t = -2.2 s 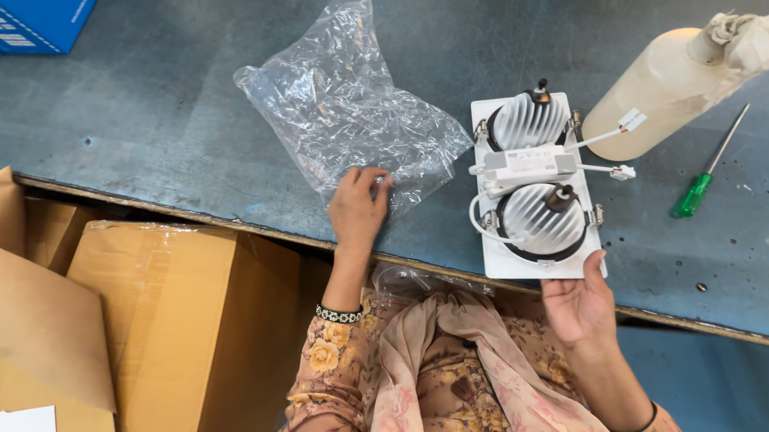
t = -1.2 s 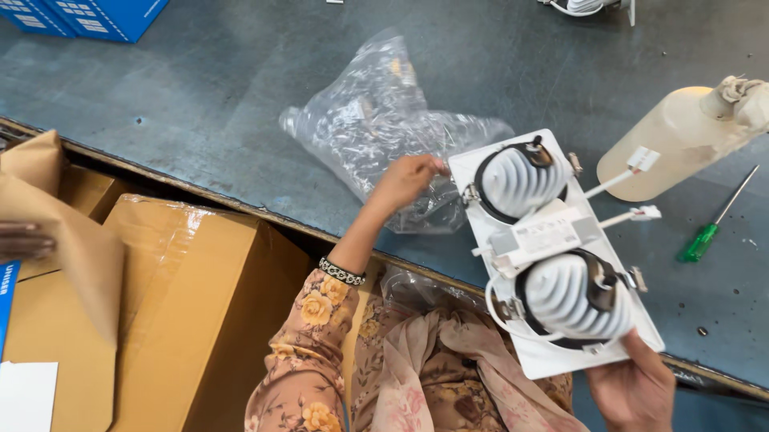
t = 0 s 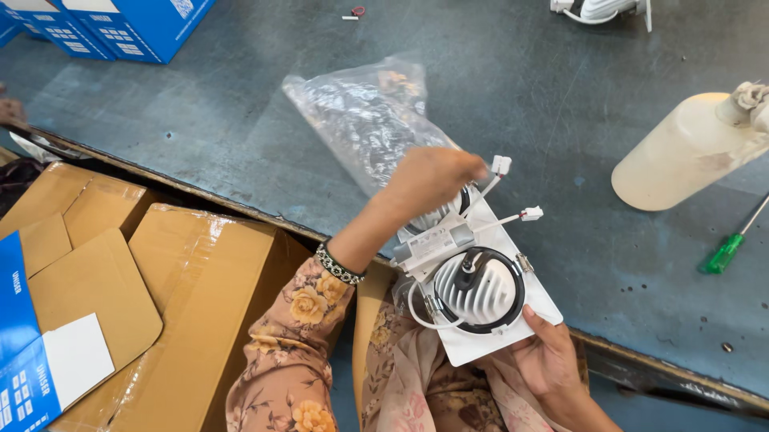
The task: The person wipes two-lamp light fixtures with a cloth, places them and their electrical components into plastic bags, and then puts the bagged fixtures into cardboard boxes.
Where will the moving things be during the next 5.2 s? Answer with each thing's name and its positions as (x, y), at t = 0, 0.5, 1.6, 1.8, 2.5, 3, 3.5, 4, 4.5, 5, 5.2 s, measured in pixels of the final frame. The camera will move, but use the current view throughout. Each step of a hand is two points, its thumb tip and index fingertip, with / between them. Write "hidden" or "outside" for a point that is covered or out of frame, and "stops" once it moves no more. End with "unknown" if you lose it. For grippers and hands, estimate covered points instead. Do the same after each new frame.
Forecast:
white two-lamp light fixture: (459, 254) (463, 243) (455, 231) (450, 228) (454, 207) (446, 217) (442, 220) (441, 207) (458, 216) stops
clear plastic bag: (370, 126) (403, 126) (406, 141) (404, 142) (418, 143) (416, 131) (421, 126) (432, 144) (443, 148) (442, 162) (439, 162)
left hand: (480, 175)/(482, 172) (426, 220)/(428, 207) (419, 218)/(416, 205) (372, 197)/(368, 189) (412, 223)/(401, 221) (472, 173)/(469, 166) (526, 177)/(519, 178) (544, 242)/(536, 234) (454, 214)/(448, 180) (447, 220)/(444, 210) (425, 213)/(425, 212)
right hand: (530, 310)/(520, 290) (536, 296)/(526, 279) (521, 281)/(512, 268) (522, 280)/(512, 267) (512, 265)/(505, 252) (497, 271)/(485, 259) (487, 275)/(472, 264) (492, 274)/(475, 266) (507, 270)/(489, 261) stops

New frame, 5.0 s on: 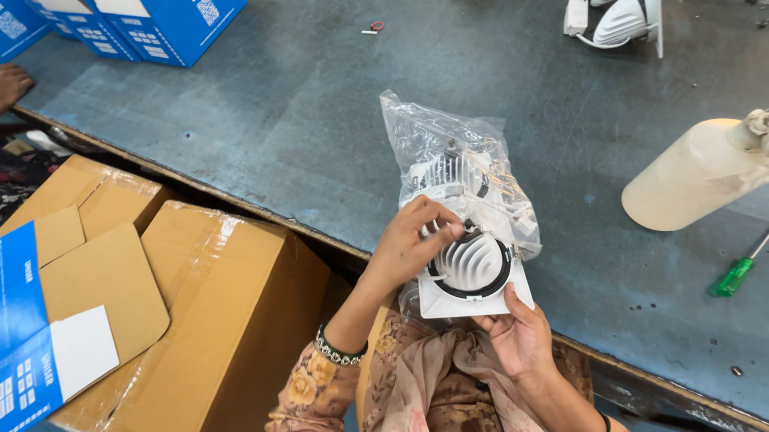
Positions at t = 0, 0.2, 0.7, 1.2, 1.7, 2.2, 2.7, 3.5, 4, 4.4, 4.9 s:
white two-lamp light fixture: (464, 228) (464, 228) (460, 217) (443, 181) (436, 183) (421, 187) (392, 178) (396, 178) (340, 147) (217, 109) (199, 92)
clear plastic bag: (457, 174) (454, 174) (450, 179) (432, 172) (423, 159) (419, 177) (397, 173) (399, 178) (343, 146) (217, 108) (200, 89)
left hand: (459, 230)/(456, 221) (438, 223)/(437, 222) (390, 250)/(381, 250) (415, 279)/(404, 286) (467, 211)/(465, 184) (462, 249)/(470, 228) (403, 250)/(375, 210) (412, 223)/(395, 191) (386, 171)/(363, 152) (278, 126)/(242, 94) (375, 195)/(358, 175)
right hand: (512, 284)/(495, 274) (516, 283)/(495, 272) (513, 281)/(496, 268) (492, 228)/(475, 219) (479, 238)/(465, 230) (467, 241)/(453, 236) (431, 252)/(441, 258) (454, 256)/(458, 259) (465, 264)/(465, 270) stops

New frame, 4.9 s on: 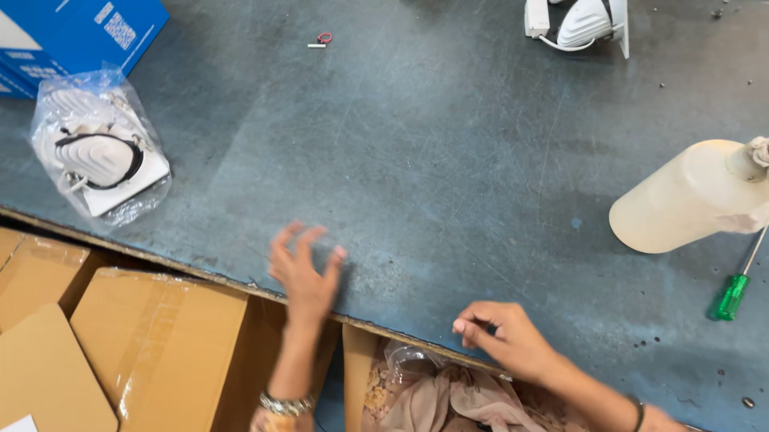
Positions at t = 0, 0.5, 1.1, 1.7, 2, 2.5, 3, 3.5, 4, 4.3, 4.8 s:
white two-lamp light fixture: (584, 19) (584, 19) outside (501, 81) (504, 107) (501, 117) (501, 117) (501, 117) (505, 120) (494, 121) (467, 192)
translucent white plastic bottle: (682, 197) (682, 197) (682, 197) (682, 197) (682, 197) (682, 197) (709, 172) (700, 183) (649, 202) stops
off-white wiping cloth: (758, 154) (758, 154) (758, 154) (758, 154) (758, 154) (758, 154) outside outside (740, 151) (749, 160) (654, 183)
left hand: (341, 250)/(319, 230) (422, 282)/(410, 268) (422, 292)/(408, 280) (424, 277)/(413, 265) (424, 280)/(413, 268) (416, 283)/(406, 270) (416, 281)/(406, 267) (425, 282)/(415, 268) (515, 170)/(483, 181) (481, 164)/(474, 166) (415, 267)/(408, 252)
right hand: (456, 320)/(458, 323) (507, 65)/(536, 41) (529, 35)/(574, 17) (476, 177)/(511, 130) (505, 236)/(520, 191) (720, 170)/outside (760, 158)/outside (698, 190)/outside (758, 152)/outside (762, 150)/outside (682, 159)/(667, 156)

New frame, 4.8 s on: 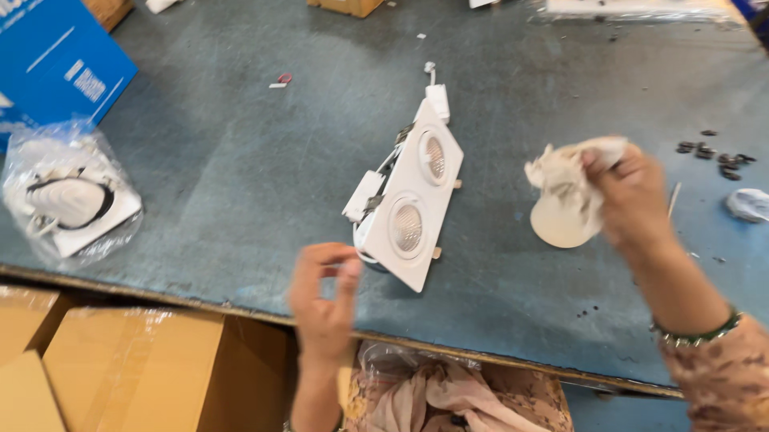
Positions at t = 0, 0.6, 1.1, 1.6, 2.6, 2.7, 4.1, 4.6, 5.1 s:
off-white wiping cloth: (573, 178) (485, 277) (468, 297) (494, 230) (384, 227) (356, 232) (359, 275) (373, 228) (362, 243)
left hand: (367, 260)/(362, 249) (447, 269)/(439, 262) (449, 279)/(451, 270) (377, 275)/(334, 229) (320, 251)/(365, 224) (320, 250)/(363, 223) (325, 248)/(370, 228) stops
right hand: (585, 155)/(576, 154) (524, 268)/(510, 267) (482, 294)/(469, 281) (497, 233)/(500, 230) (405, 239)/(396, 238) (384, 250)/(372, 243) (379, 285)/(362, 280) (383, 258)/(370, 253) (378, 257)/(365, 252)

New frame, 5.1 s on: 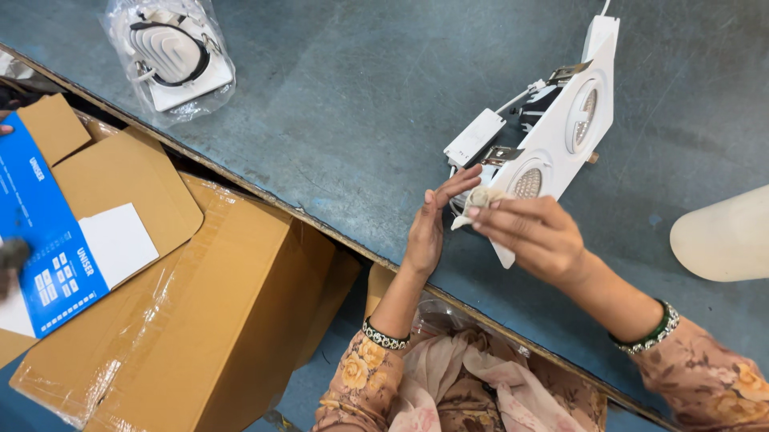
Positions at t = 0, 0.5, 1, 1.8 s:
off-white wiping cloth: (481, 203) (480, 197) (548, 215) (571, 200)
left hand: (425, 190)/(478, 180) (427, 190)/(479, 181) (427, 189)/(479, 179) (494, 224)/(480, 160)
right hand: (490, 223)/(480, 213) (499, 216)/(485, 207) (576, 182)/(556, 180) (595, 198)/(581, 176)

